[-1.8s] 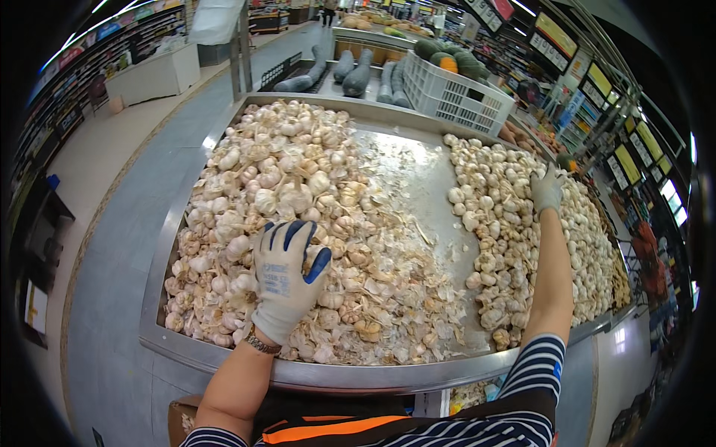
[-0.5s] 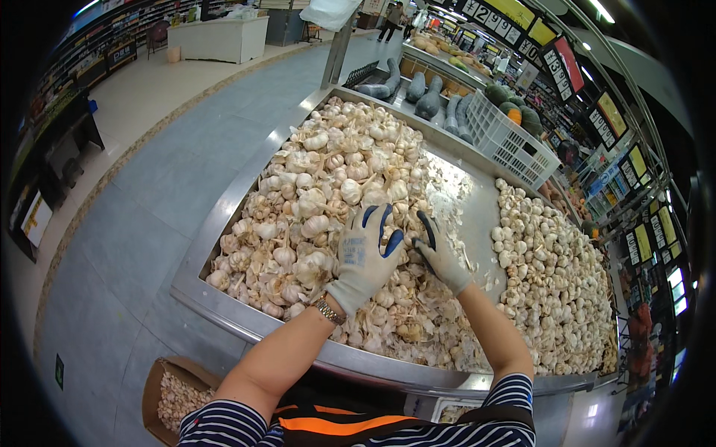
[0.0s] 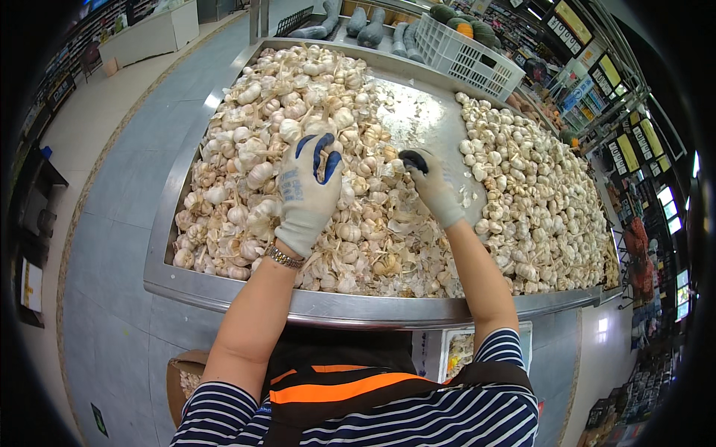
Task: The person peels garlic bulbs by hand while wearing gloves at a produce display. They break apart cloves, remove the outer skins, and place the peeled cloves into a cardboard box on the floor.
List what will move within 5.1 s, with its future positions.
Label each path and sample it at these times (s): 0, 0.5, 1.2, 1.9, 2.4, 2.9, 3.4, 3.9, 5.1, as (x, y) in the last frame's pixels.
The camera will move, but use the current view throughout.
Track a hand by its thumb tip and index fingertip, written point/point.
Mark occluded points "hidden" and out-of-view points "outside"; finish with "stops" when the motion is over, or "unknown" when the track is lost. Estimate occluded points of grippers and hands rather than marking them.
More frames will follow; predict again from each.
large white garlic bulb: (329, 154) (341, 166) (357, 157) (367, 178) (362, 169) (370, 168) (369, 170) (361, 172) (378, 172)
left hand: (334, 158)/(327, 138) (355, 174)/(346, 142) (352, 179)/(352, 152) (370, 201)/(370, 157) (345, 170)/(364, 158) (363, 176)/(364, 158) (369, 182)/(365, 155) (346, 164)/(367, 163) (366, 193)/(373, 145)
right hand: (408, 168)/(408, 154) (406, 155)/(401, 145) (386, 162)/(383, 147) (376, 180)/(372, 176) (379, 176)/(369, 167) (375, 175)/(368, 171) (375, 178)/(368, 171) (380, 174)/(368, 166) (380, 183)/(374, 180)

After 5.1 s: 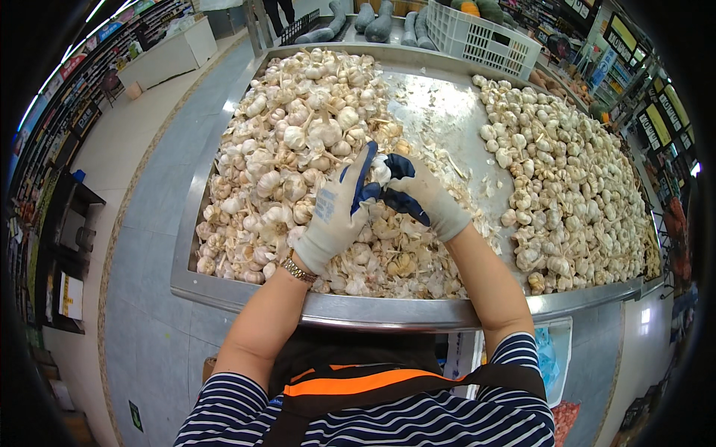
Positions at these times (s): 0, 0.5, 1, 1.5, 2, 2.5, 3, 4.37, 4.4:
large white garlic bulb: (379, 170) (363, 170) (350, 160) (366, 158) (357, 164) (373, 166) (359, 171) (408, 147) (422, 141)
left hand: (366, 193)/(367, 143) (344, 173)/(360, 162) (332, 162)/(355, 150) (358, 182)/(357, 147) (338, 160)/(360, 151) (371, 190)/(365, 158) (370, 188)/(359, 152) (329, 157)/(350, 178) (329, 156)/(349, 176)
right hand: (384, 182)/(378, 178) (374, 181)/(378, 176) (373, 184)/(370, 157) (383, 183)/(382, 168) (385, 168)/(383, 133) (388, 177)/(378, 144) (405, 160)/(402, 139) (429, 144)/(416, 139) (437, 140)/(426, 135)

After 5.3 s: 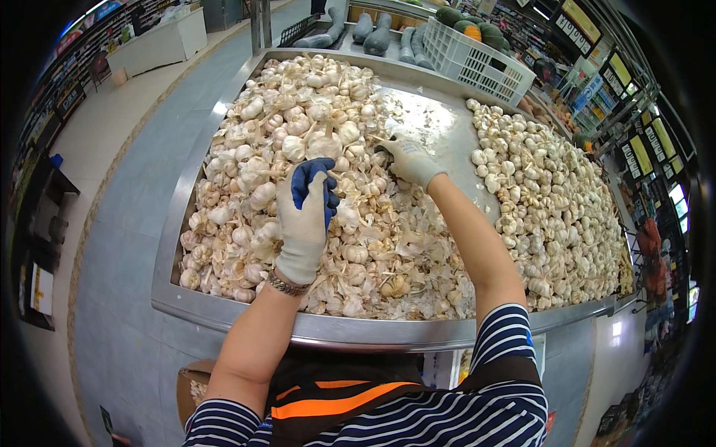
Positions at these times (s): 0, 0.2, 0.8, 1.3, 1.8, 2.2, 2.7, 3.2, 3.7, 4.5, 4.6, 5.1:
garlic bulb with stem: (383, 152) (402, 152) (387, 197) (448, 177) hidden hidden hidden hidden hidden hidden hidden hidden
handful of garlic cloves: hidden hidden hidden hidden hidden (403, 189) (397, 196) (418, 172) (386, 170) (382, 198) (381, 203) (391, 207)
left hand: (320, 171)/(330, 166) (326, 173)/(334, 166) (380, 221)/(372, 178) (339, 190)/(337, 186) (359, 215)/(352, 181) (352, 192)/(341, 169) (342, 184)/(334, 162) (343, 180)/(335, 161) (343, 182)/(335, 164) (372, 218)/(367, 174) (376, 218)/(372, 179) (386, 225)/(386, 181)
right hand: (398, 165)/(380, 144) (401, 164)/(404, 140) (393, 216)/(386, 171) (449, 170)/(440, 168) (446, 154)/(442, 145) (414, 187)/(405, 172) (404, 203)/(399, 182) (416, 163)/(408, 157) (391, 174)/(382, 149) (390, 203)/(382, 196) (389, 214)/(382, 197) (410, 214)/(399, 202)

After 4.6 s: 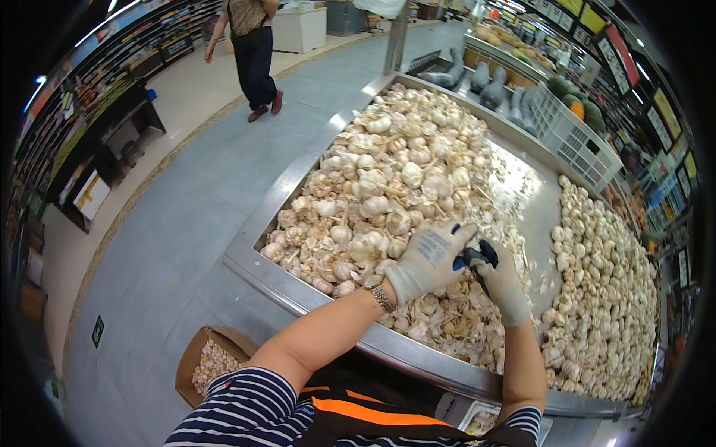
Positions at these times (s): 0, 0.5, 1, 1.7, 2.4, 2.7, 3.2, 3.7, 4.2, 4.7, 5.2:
handful of garlic cloves: (472, 248) (480, 255) (447, 220) (445, 251) (450, 243) (455, 248) (464, 245) (457, 244) (466, 262) (372, 230) (215, 354)
left hand: (465, 259)/(473, 225) (471, 269)/(485, 230) (454, 227)/(456, 205) (451, 228)/(461, 225) (437, 209)/(460, 222) (437, 209)/(461, 225) (453, 222)/(468, 222) (450, 217)/(472, 218) (458, 236)/(479, 240) (357, 209)/(389, 191) (206, 351)/(211, 344)
right hand: (474, 260)/(472, 244) (492, 266)/(486, 252) (497, 251)/(495, 238) (510, 213)/(507, 201) (490, 211)/(488, 193) (490, 211)/(485, 195) (512, 234)/(516, 223) (524, 225)/(519, 218) (521, 247)/(518, 233) (518, 252)/(513, 240) (505, 252)/(494, 235)

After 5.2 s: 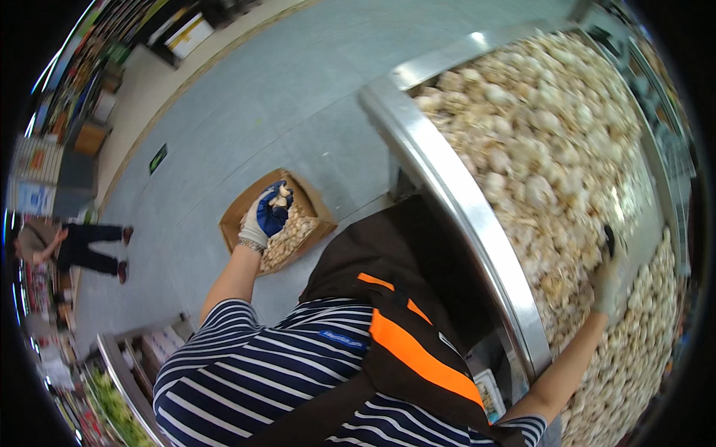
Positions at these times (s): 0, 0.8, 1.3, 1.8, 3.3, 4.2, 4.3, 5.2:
small white garlic bulb: hidden (608, 249) (627, 273) (621, 266) (624, 271) hidden hidden (611, 271)
small tan garlic bulb: hidden hidden hidden (626, 185) (616, 225) (606, 228) (607, 225) (617, 241)
left hand: (273, 189)/(282, 183) (447, 80)/(460, 43) (590, 194)/(592, 189) (628, 198)/(629, 190) (604, 229)/(629, 217) (595, 236)/(612, 226) (594, 231)/(611, 223) (610, 243)/(624, 226)
right hand: (606, 250)/(607, 227) (601, 255)/(615, 244) (634, 264)/(632, 259) (628, 260)/(631, 249) (617, 255)/(631, 238) (610, 248)/(618, 239) (614, 250)/(622, 243) (628, 259)/(624, 233)

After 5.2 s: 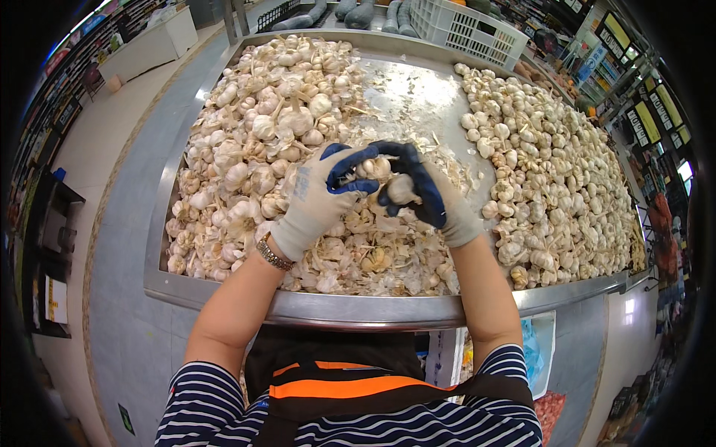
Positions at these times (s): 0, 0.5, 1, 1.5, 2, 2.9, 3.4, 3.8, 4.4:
small white garlic bulb: (401, 190) (409, 171) (484, 146) hidden hidden hidden hidden hidden hidden
small tan garlic bulb: (375, 169) (397, 152) (496, 140) hidden hidden hidden hidden hidden hidden
left hand: (368, 180)/(368, 150) (332, 168)/(325, 103) (342, 159)/(336, 113) (336, 155)/(331, 121) (333, 154)/(328, 126) (348, 163)/(370, 168) (339, 164)/(355, 158) (342, 159)/(363, 159) (321, 152)/(330, 140)
right hand: (398, 164)/(379, 152) (425, 143)/(404, 133) (503, 125)/(500, 126) (480, 126)/(481, 120) (429, 158)/(435, 138) (404, 154)/(397, 146) (416, 150)/(412, 137) (398, 153)/(382, 146) (392, 159)/(382, 149)

